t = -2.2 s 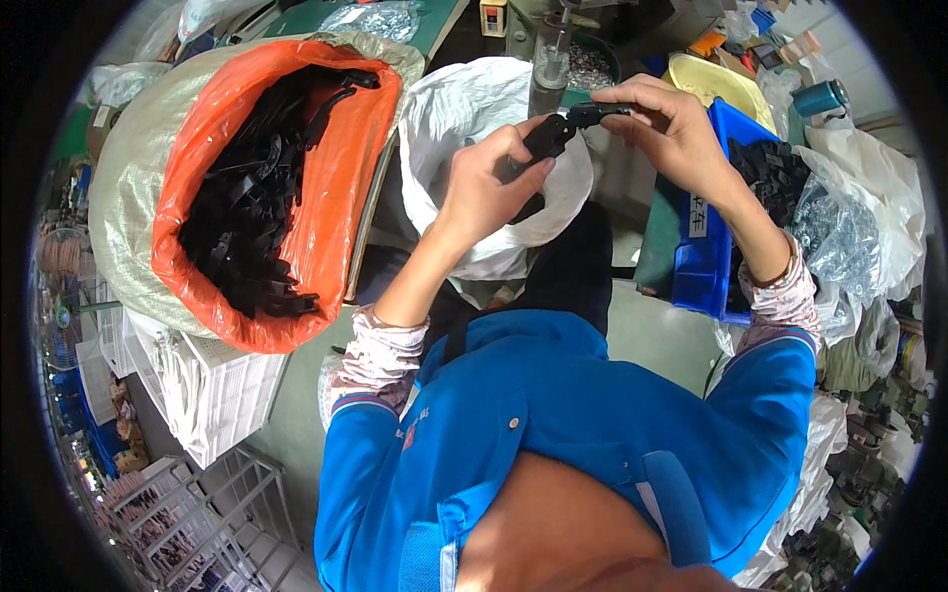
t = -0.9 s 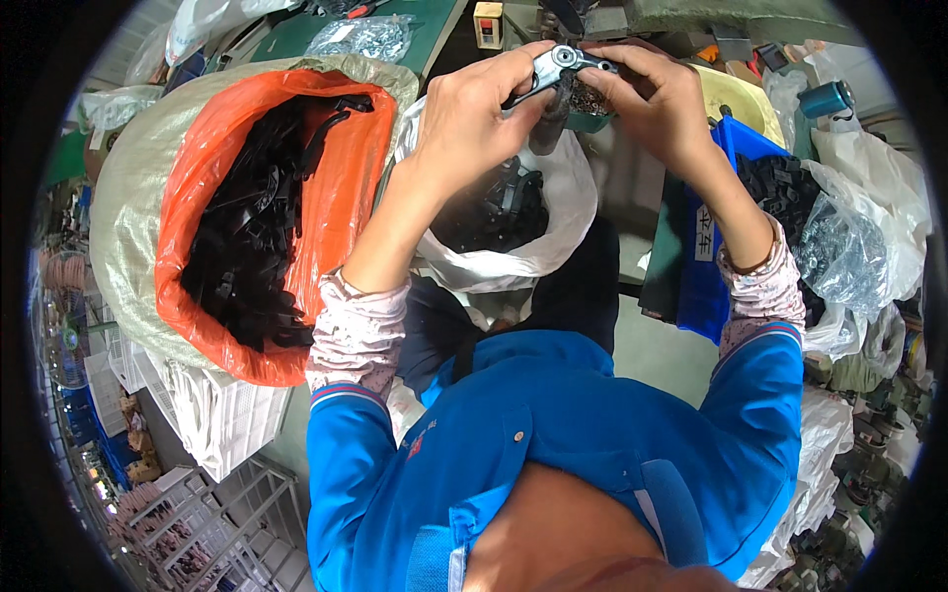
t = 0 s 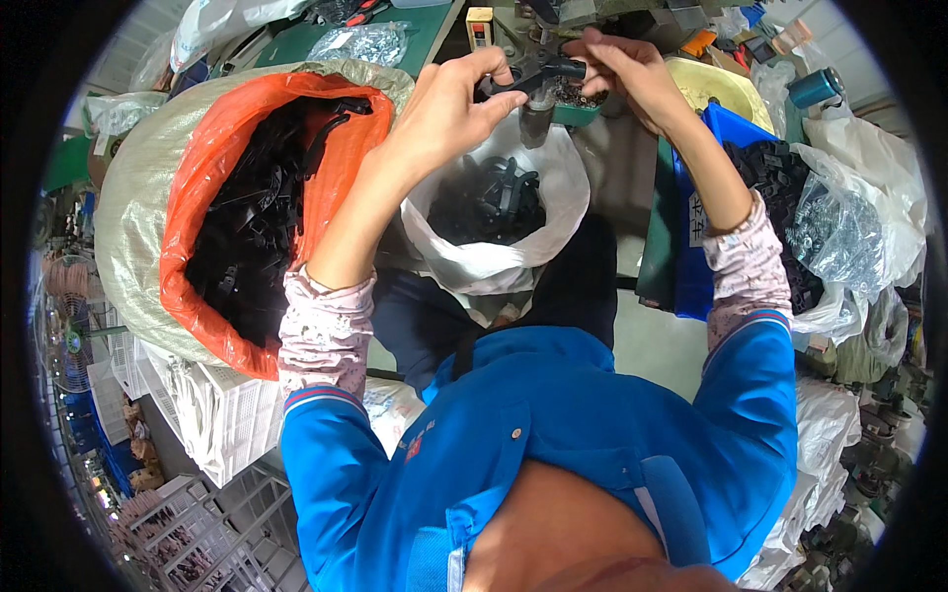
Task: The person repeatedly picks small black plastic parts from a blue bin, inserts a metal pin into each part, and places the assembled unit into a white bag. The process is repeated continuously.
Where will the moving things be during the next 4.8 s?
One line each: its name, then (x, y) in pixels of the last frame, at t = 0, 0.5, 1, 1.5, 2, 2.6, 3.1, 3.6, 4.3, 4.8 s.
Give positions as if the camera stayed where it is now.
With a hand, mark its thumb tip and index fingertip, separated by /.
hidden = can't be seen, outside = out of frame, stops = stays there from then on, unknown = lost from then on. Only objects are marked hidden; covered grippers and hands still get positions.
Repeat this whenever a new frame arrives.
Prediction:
black plastic hinged lever assembly: (538, 74) (535, 73) (534, 75) (520, 137) hidden hidden hidden hidden hidden hidden
curved black plastic lever: hidden hidden hidden hidden hidden hidden (239, 234) (426, 191) (623, 262) (640, 245)
left hand: (517, 99)/(495, 87) (517, 99)/(494, 85) (521, 102)/(500, 86) (499, 169)/(493, 137) (255, 229)/(245, 204) (246, 222)/(249, 201) (229, 239)/(229, 208) (434, 199)/(416, 140) (643, 276)/(651, 257) (665, 252)/(671, 232)
right hand: (581, 48)/(568, 51) (570, 82)/(567, 62) (580, 77)/(570, 57) (587, 68)/(584, 51) (588, 57)/(588, 49) (538, 56)/(536, 46) (726, 167)/(721, 159) (729, 159)/(736, 147) (710, 261)/(712, 230) (745, 250)/(744, 239)

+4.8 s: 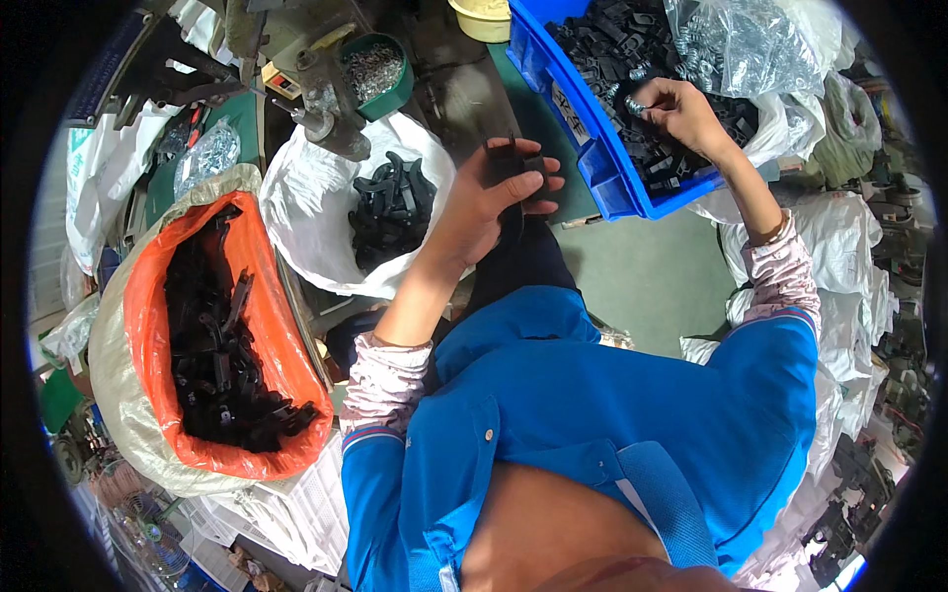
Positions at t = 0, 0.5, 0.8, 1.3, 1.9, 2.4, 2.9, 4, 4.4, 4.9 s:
curved black plastic lever: (507, 185) (517, 160) (574, 91) (589, 95) (591, 91) (591, 100) (596, 102) (582, 100) (579, 101) (574, 105)
left hand: (535, 176)/(535, 150) (556, 147)/(554, 134) (615, 106)/(604, 93) (627, 105)/(618, 103) (633, 102)/(621, 95) (631, 109)/(623, 103) (630, 116)/(624, 117) (619, 99)/(618, 100) (620, 101)/(620, 104) (612, 95)/(608, 96)
right hand: (648, 112)/(640, 102) (652, 93)/(643, 87) (658, 98)/(642, 96) (659, 105)/(656, 81) (647, 90)/(638, 100) (650, 103)/(634, 104) (652, 112)/(639, 105) (647, 115)/(642, 97) (639, 114)/(629, 112) (655, 119)/(651, 101)

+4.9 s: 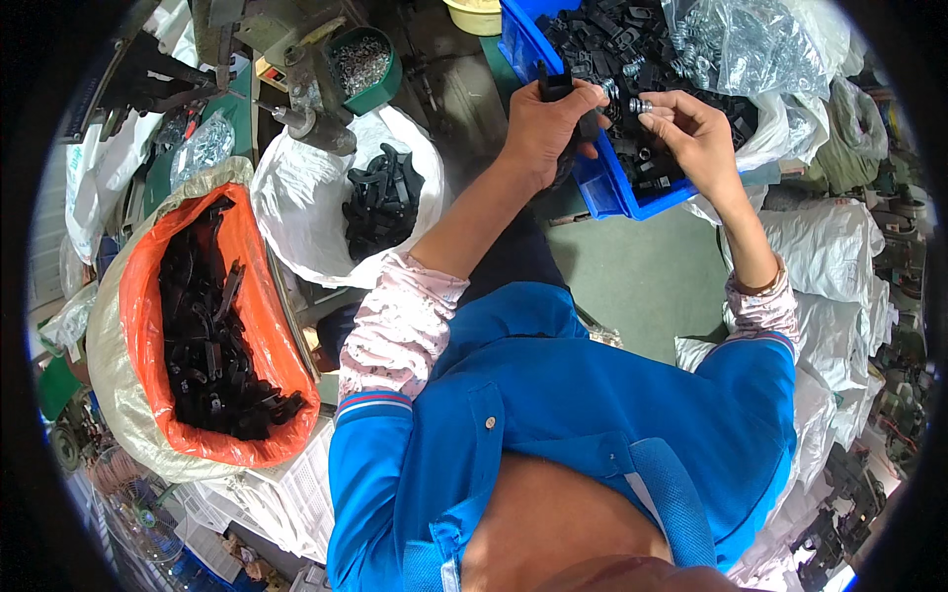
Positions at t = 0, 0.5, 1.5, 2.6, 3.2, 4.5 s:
curved black plastic lever: (560, 101) (564, 108) (391, 170) (375, 235) (399, 248) (429, 199)
small black plastic block: hidden hidden (430, 145) (439, 135) (420, 137) (447, 171)
small metal coil spring: (638, 107) (626, 96) (418, 133) (426, 136) (417, 151) hidden
left hand: (599, 90)/(596, 91) (606, 118)/(606, 104) (433, 152)/(410, 126) (352, 180)/(379, 173) (398, 221)/(409, 189) (443, 206)/(430, 208)
right hand: (647, 116)/(643, 97) (636, 103)/(626, 86) (453, 141)/(443, 107) (461, 128)/(438, 118) (439, 113)/(424, 112) (469, 179)/(457, 171)

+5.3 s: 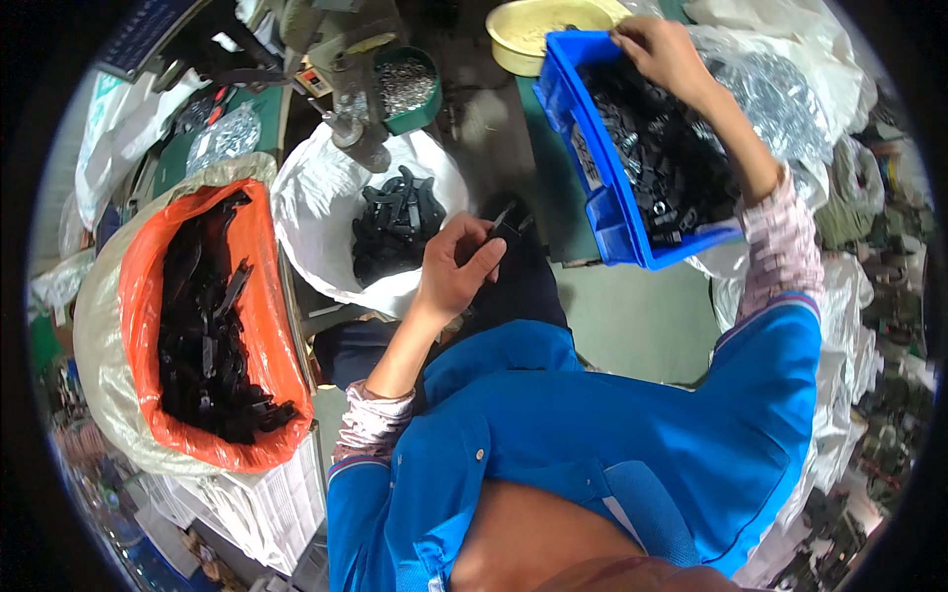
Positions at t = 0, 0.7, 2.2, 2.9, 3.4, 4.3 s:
curved black plastic lever: (481, 244) (400, 273) (374, 196) (344, 203) (340, 163) (306, 118)
small black plastic block: (514, 218) (392, 204) (401, 160) (376, 159) (367, 140) (327, 95)
left hand: (500, 243)/(486, 246) (385, 270)/(386, 282) (392, 169)/(387, 177) (379, 206)/(356, 213) (357, 183)/(340, 185) (332, 129)/(296, 136)
right hand: (618, 40)/(616, 31) (543, 52)/(533, 50) (431, 129)/(428, 114) (413, 155)/(386, 133) (402, 137)/(380, 120) (361, 95)/(357, 78)

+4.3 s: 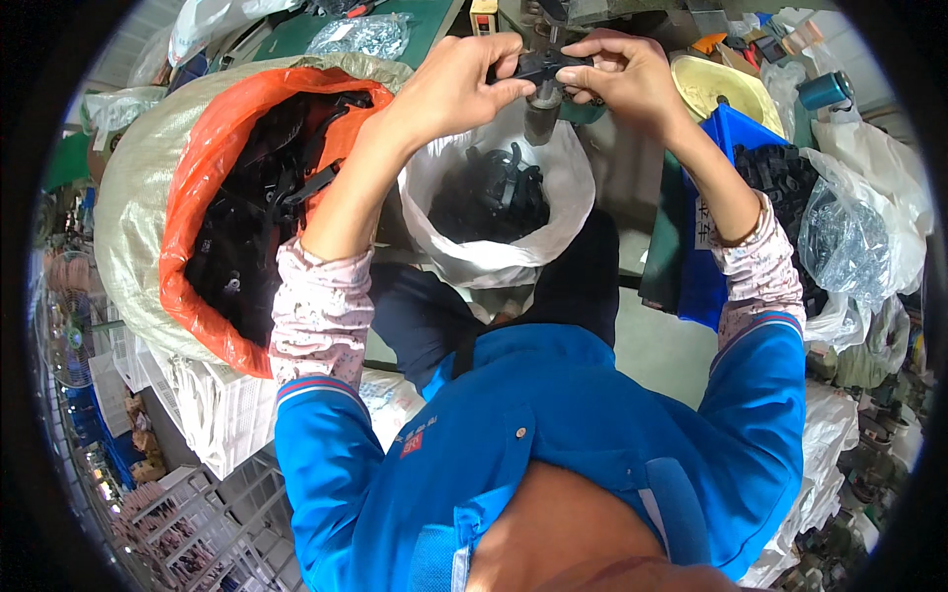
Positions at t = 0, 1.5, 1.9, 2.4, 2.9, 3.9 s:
curved black plastic lever: (536, 67) (488, 177) hidden hidden hidden hidden
small black plastic block: (572, 61) (505, 166) hidden hidden hidden hidden
curved black plastic lever: (311, 186) (311, 186) (318, 186) (268, 151) (470, 167) (654, 238)
left hand: (530, 87)/(493, 73) (475, 175)/(470, 143) (320, 190)/(325, 170) (271, 141)/(258, 131) (431, 114)/(466, 105) (670, 232)/(664, 224)
right hand: (564, 72)/(563, 54) (580, 60)/(578, 51) (588, 53)/(591, 47) (550, 52)/(547, 43) (597, 106)/(595, 89) (739, 227)/(733, 204)

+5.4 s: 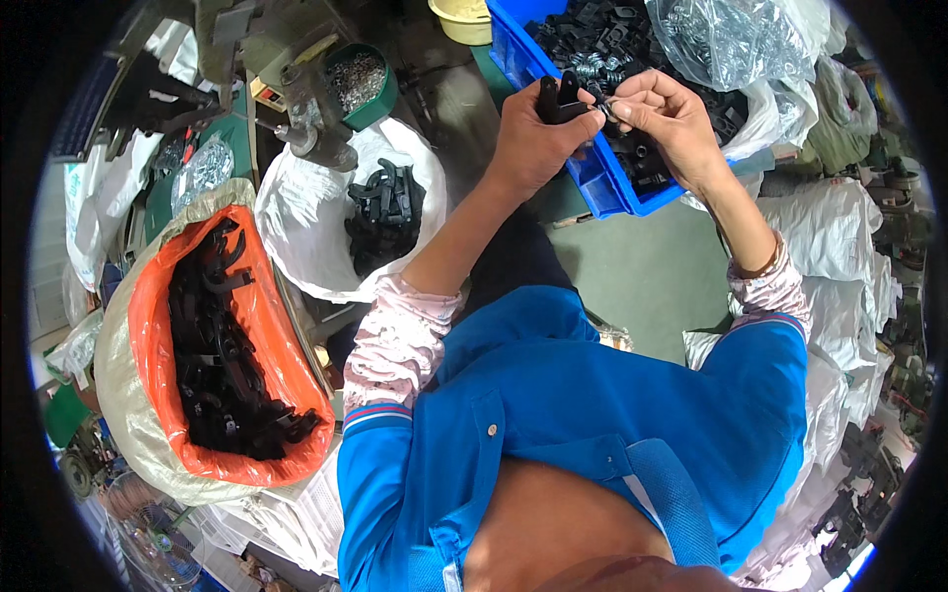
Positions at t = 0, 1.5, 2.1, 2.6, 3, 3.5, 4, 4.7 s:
curved black plastic lever: (560, 108) (498, 159) (370, 245) (306, 308) (290, 288) (287, 291) (320, 299) (348, 287)
small black plastic block: hidden (541, 113) (431, 162) (353, 180) (359, 183) (357, 187) (368, 147) (382, 181)
small metal coil spring: (607, 110) (588, 101) hidden hidden hidden hidden hidden hidden
left hand: (604, 119)/(591, 103) (529, 105)/(531, 94) (416, 155)/(419, 145) (352, 210)/(366, 194) (350, 213)/(349, 203) (345, 212)/(343, 207) (349, 226)/(351, 203) (396, 228)/(390, 193)
right hand: (622, 107)/(618, 93) (596, 112)/(590, 93) (464, 162)/(461, 150) (381, 205)/(326, 171) (369, 175)/(350, 157) (369, 175)/(356, 167) (373, 126)/(357, 129) (380, 165)/(376, 161)

